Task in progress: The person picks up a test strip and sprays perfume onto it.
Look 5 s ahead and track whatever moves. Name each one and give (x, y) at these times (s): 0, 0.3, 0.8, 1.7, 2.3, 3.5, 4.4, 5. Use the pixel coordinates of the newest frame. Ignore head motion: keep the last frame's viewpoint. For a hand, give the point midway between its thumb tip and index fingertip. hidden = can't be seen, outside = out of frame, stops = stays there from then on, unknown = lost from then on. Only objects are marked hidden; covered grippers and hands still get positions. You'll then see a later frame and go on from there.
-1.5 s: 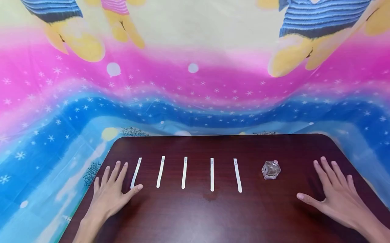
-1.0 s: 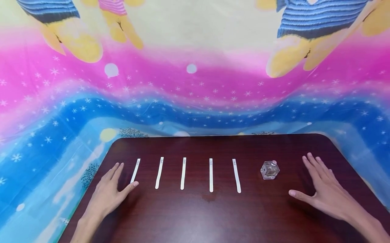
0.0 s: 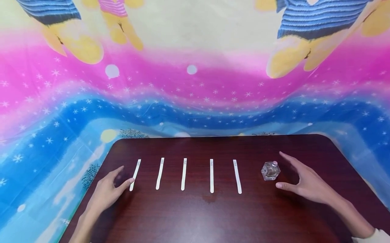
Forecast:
white paper test strip: (135, 175) (135, 175) (135, 175) (135, 175) (136, 175) (142, 169) (153, 170) (161, 170)
glass perfume bottle: (271, 171) (271, 171) (271, 171) (270, 171) (271, 170) (277, 167) stops
left hand: (129, 173) (129, 173) (130, 175) (134, 182) (135, 182) (143, 176) (154, 176) (161, 177)
right hand: (281, 168) (275, 167) (272, 169) (267, 171) (269, 170) (274, 165) (282, 157) (280, 155)

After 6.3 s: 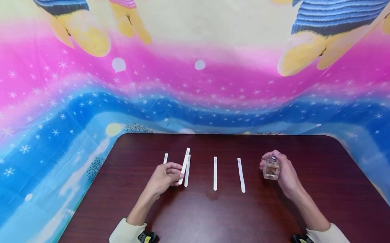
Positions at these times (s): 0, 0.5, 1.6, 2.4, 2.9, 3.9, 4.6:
white paper test strip: (184, 166) (189, 166) (200, 166) (209, 169) (219, 171) (227, 172) (228, 174)
glass perfume bottle: (272, 168) (268, 167) (261, 167) (255, 167) (255, 168) (247, 167) (242, 168)
left hand: (184, 173) (190, 173) (201, 174) (210, 177) (220, 179) (228, 180) (229, 182)
right hand: (272, 155) (267, 153) (260, 154) (253, 154) (254, 154) (245, 155) (241, 157)

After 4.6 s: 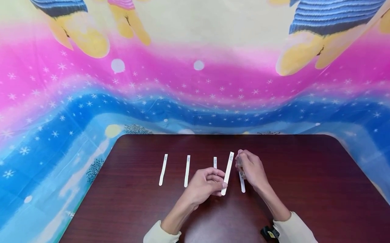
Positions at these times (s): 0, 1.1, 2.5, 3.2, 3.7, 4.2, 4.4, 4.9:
white paper test strip: (228, 173) (226, 173) (212, 168) (194, 165) (176, 163) (166, 163) (159, 164) (150, 165)
glass perfume bottle: (242, 167) (246, 164) (251, 165) (261, 167) (266, 168) (270, 168) stops
left hand: (229, 182) (227, 181) (214, 176) (194, 173) (175, 170) (165, 170) (159, 170) (149, 171)
right hand: (240, 157) (247, 151) (252, 152) (262, 153) (267, 154) (271, 154) stops

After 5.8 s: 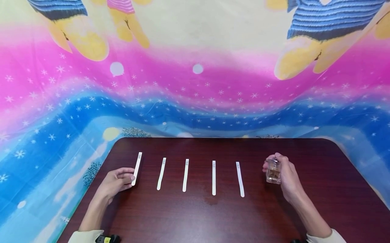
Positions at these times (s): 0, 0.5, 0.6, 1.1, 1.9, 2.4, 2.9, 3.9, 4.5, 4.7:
left hand: (136, 175) (132, 177) (131, 177) (131, 178) (132, 179) (139, 176) (156, 179) (162, 182) stops

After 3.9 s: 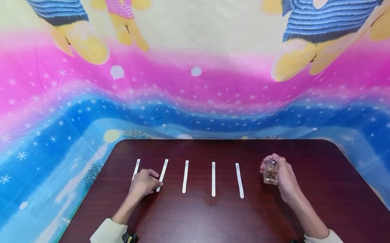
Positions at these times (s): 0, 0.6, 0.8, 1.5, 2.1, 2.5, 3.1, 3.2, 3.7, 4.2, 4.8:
white paper test strip: (162, 175) (163, 176) (163, 175) (164, 172) (168, 171) (172, 170) (178, 171) (179, 171) (187, 172) (199, 175) (207, 176)
glass perfume bottle: (271, 173) (271, 173) (270, 173) (271, 173) (270, 172) (270, 171) (267, 171) (266, 171) (264, 171) (263, 171) (259, 170)
left hand: (162, 183) (162, 184) (162, 183) (164, 179) (166, 177) (171, 177) (178, 177) (179, 177) (188, 178) (200, 182) (208, 183)
right hand: (271, 157) (271, 157) (271, 158) (272, 157) (271, 157) (270, 157) (267, 156) (267, 156) (264, 156) (263, 156) (259, 156)

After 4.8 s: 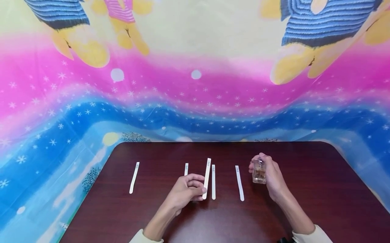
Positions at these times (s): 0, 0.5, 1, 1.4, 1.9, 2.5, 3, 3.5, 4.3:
white paper test strip: (207, 178) (212, 178) (218, 177) (222, 177) (226, 178) (227, 179) (227, 179) (222, 178) (215, 177)
glass perfume bottle: (259, 172) (257, 172) (255, 171) (252, 170) (248, 170) (243, 171) (242, 170) (248, 170) (252, 172)
left hand: (208, 185) (213, 185) (219, 184) (224, 184) (228, 185) (229, 187) (229, 187) (224, 185) (216, 185)
right hand: (259, 157) (256, 157) (254, 156) (252, 156) (246, 158) (241, 160) (242, 158) (248, 155) (253, 157)

